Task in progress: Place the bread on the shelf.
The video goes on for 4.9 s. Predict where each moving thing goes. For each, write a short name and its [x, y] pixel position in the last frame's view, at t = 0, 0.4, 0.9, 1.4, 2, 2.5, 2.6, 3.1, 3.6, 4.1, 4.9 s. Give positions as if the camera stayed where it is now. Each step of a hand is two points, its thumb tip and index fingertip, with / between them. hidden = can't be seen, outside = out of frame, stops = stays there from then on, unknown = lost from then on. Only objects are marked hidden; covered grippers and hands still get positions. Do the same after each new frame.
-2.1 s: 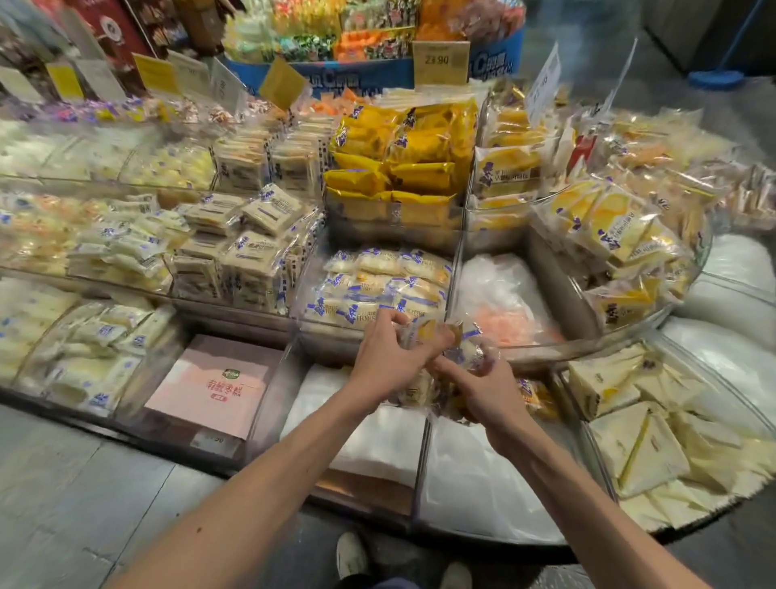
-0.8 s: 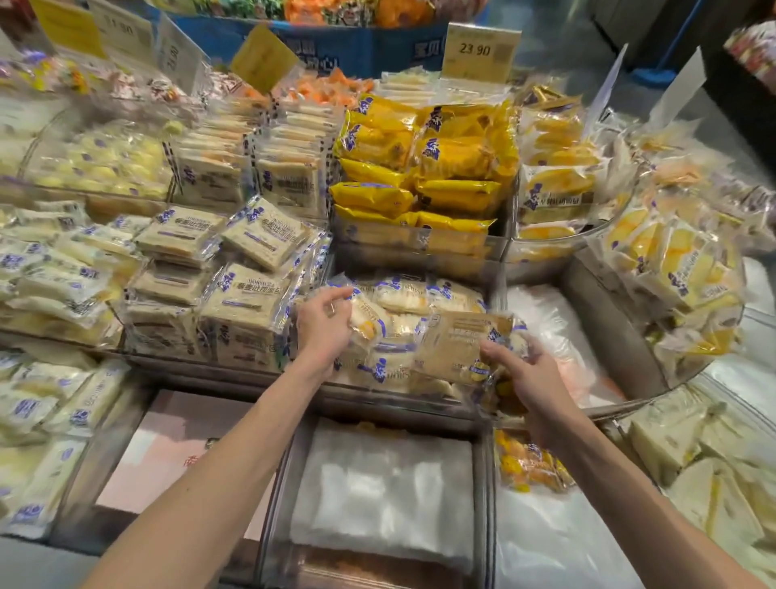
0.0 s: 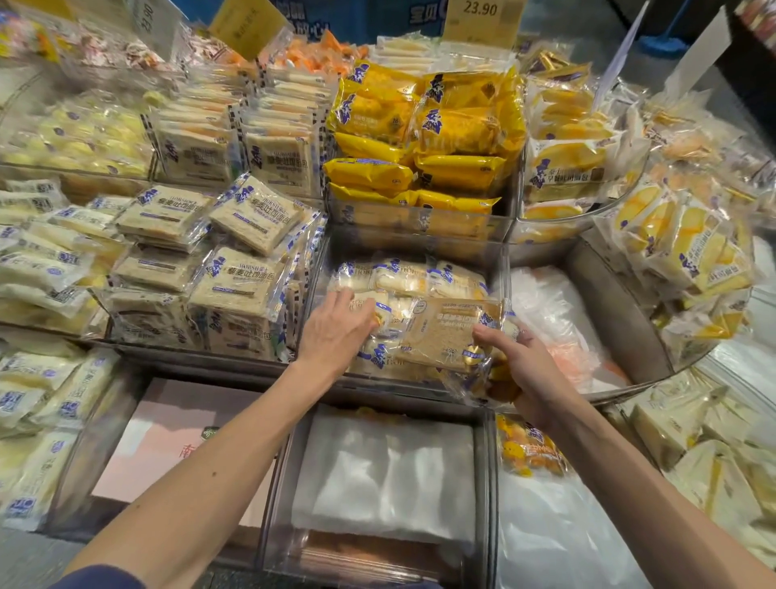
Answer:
white bread packet with blue label: [378, 313] [365, 312] [353, 320] [353, 320] [353, 320] hidden hidden hidden hidden hidden hidden
white bread packet with blue label: hidden hidden [427, 352] [439, 351] [401, 354] [407, 259] [405, 284] [413, 311] [413, 324] [409, 293] [408, 312]
brown toast slice packet: [446, 333] [447, 327] [446, 328] [469, 326] [491, 342] [517, 321] [519, 318] [513, 326] [508, 358] [526, 358] [521, 359]
yellow mini bread packet: [487, 379] [474, 376] [480, 379] [505, 382] [513, 386] [539, 373] [540, 372] [538, 377] [534, 409] [544, 409] [547, 409]
left hand: [372, 327]/[362, 307] [373, 319]/[372, 307] [445, 341]/[444, 378] [436, 357]/[433, 363] [372, 363]/[377, 335] [398, 265]/[403, 260] [426, 304]/[422, 299] [424, 338]/[421, 313] [413, 358]/[412, 314] [394, 279]/[397, 252] [423, 328]/[407, 318]
right hand: [472, 330]/[470, 328] [484, 322]/[468, 332] [483, 320]/[458, 329] [501, 330]/[486, 332] [520, 344]/[517, 341] [543, 323]/[544, 324] [547, 322]/[546, 323] [541, 327]/[545, 332] [538, 353]/[541, 355] [551, 353]/[556, 355] [548, 354]/[548, 358]

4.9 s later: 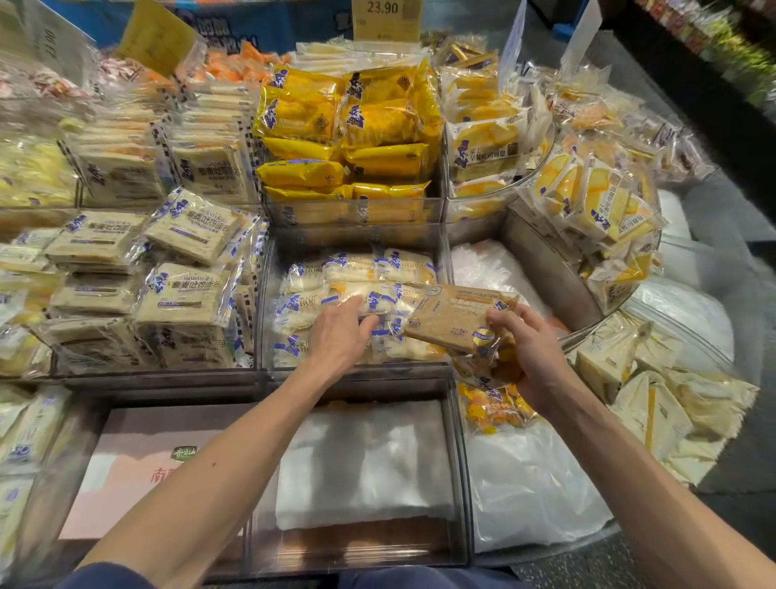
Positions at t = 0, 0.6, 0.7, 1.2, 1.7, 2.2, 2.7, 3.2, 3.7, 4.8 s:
brown toast slice packet: [456, 318] [284, 368] [257, 390] [126, 533] [59, 532] [81, 561] [66, 568] outside outside hidden
yellow mini bread packet: [491, 363] [335, 443] [320, 459] [219, 535] [176, 501] [95, 527] [74, 565] [152, 538] outside [518, 442]
left hand: [374, 312]/[359, 305] [293, 373]/[300, 363] [254, 392]/[268, 374] [118, 487]/[140, 492] [79, 513]/[96, 501] [84, 561]/[100, 543] [102, 546]/[107, 530] [132, 529]/[195, 515] [398, 509]/[415, 501] [496, 455]/[503, 426]
right hand: [484, 312]/[487, 318] [339, 400]/[346, 384] [321, 413]/[321, 402] [194, 492]/[207, 485] [191, 430]/[206, 448] [146, 444]/[155, 461] [145, 465]/[147, 491] [283, 469]/[251, 481] [452, 534]/[423, 528] [535, 437]/[551, 437]

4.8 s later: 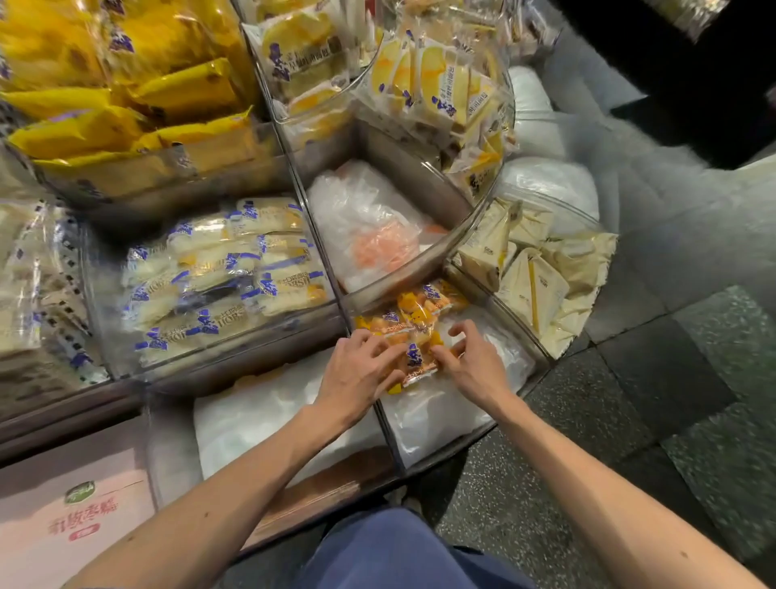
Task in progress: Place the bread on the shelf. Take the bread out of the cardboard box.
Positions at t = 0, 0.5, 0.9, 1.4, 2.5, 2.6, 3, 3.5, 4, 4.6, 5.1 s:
yellow mini bread packet: [410, 355] [410, 359] [417, 370] stops
left hand: [402, 373]/[402, 344] [409, 379]/[395, 345] [606, 498]/[585, 463] outside outside outside outside outside outside outside outside
right hand: [432, 344]/[447, 339] [441, 349]/[451, 342] [619, 587]/[626, 563] outside outside outside outside outside outside outside outside

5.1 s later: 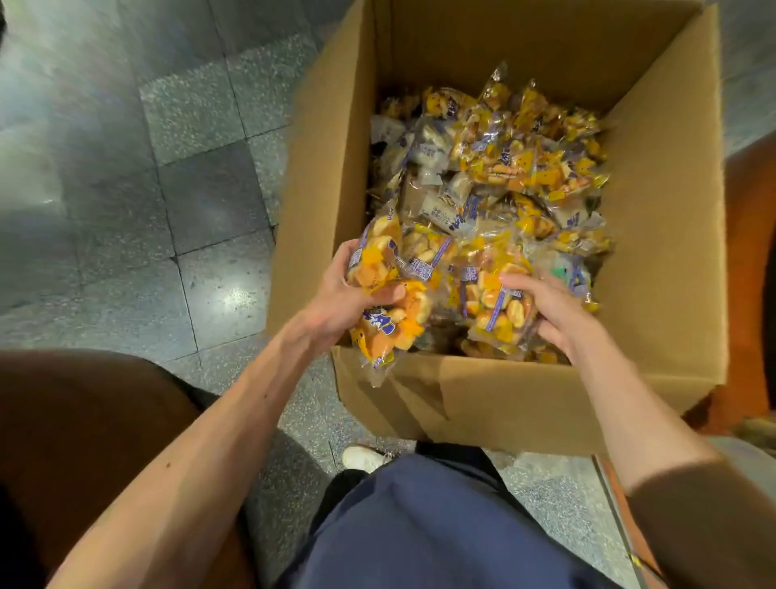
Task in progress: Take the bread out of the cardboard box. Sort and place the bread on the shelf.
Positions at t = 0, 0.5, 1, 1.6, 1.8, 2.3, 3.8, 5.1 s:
bunch of yellow mini bread packets: [390, 289] outside outside outside outside outside outside outside
bunch of yellow mini bread packets: [495, 291] [187, 472] outside outside outside outside outside outside
left hand: [406, 300]/[380, 250] outside outside outside outside outside outside outside
right hand: [492, 283]/[500, 269] [138, 515]/[167, 440] outside outside outside outside outside outside

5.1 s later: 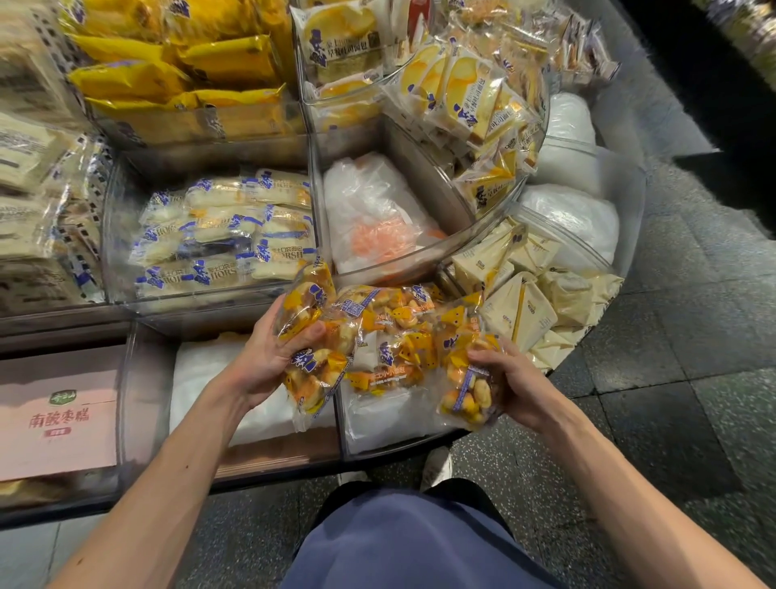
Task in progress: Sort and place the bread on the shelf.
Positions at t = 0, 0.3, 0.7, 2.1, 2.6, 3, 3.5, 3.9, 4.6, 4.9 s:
bunch of yellow mini bread packets: [315, 340] [301, 347] [294, 357] [283, 376] [320, 360] [325, 363] [331, 361] [329, 365] [340, 367] [349, 362]
bunch of yellow mini bread packets: [464, 368] [436, 377] [447, 408] [403, 459] [484, 386] [496, 374] [481, 375] [450, 400] [451, 414] [446, 415]
yellow mini bread packet: hidden hidden [413, 382] [368, 444] [396, 441] stops
left hand: [328, 331]/[321, 293] [314, 340]/[309, 301] [302, 349]/[299, 305] [290, 372]/[288, 328] [331, 358]/[324, 312] [341, 355]/[332, 314] [344, 353]/[334, 314] [343, 358]/[329, 320] [354, 358]/[336, 321] [369, 355]/[346, 315]
right hand: [460, 362]/[460, 340] [434, 370]/[424, 357] [444, 409]/[436, 384] [386, 449]/[408, 451] [485, 383]/[476, 369] [494, 352]/[472, 363] [461, 385]/[479, 342] [442, 431]/[458, 387] [452, 415]/[456, 405] [436, 410]/[443, 399]

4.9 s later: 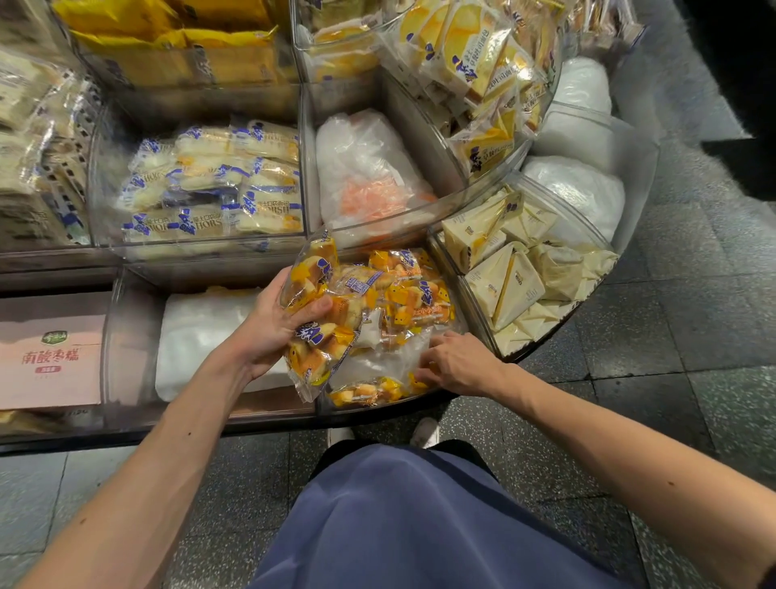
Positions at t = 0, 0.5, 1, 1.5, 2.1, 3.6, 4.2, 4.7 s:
bunch of yellow mini bread packets: [321, 313] [312, 312] [364, 319] [381, 307] [447, 317] [549, 352] [518, 335] [483, 318]
yellow mini bread packet: hidden hidden hidden hidden [371, 265] [444, 326] [448, 322] hidden
left hand: [336, 304]/[325, 270] [327, 308]/[325, 268] [378, 308]/[376, 268] [382, 299]/[382, 265] [363, 253]/[384, 271] [462, 349]/[454, 307] [495, 359]/[477, 349] [406, 339]/[399, 330]
right hand: [412, 372]/[422, 363] [413, 307]/[425, 329] [401, 278]/[385, 275] [401, 267]/[391, 270] [445, 313]/[455, 280] [559, 353]/[554, 310] [511, 352]/[518, 306] [464, 323]/[473, 290]

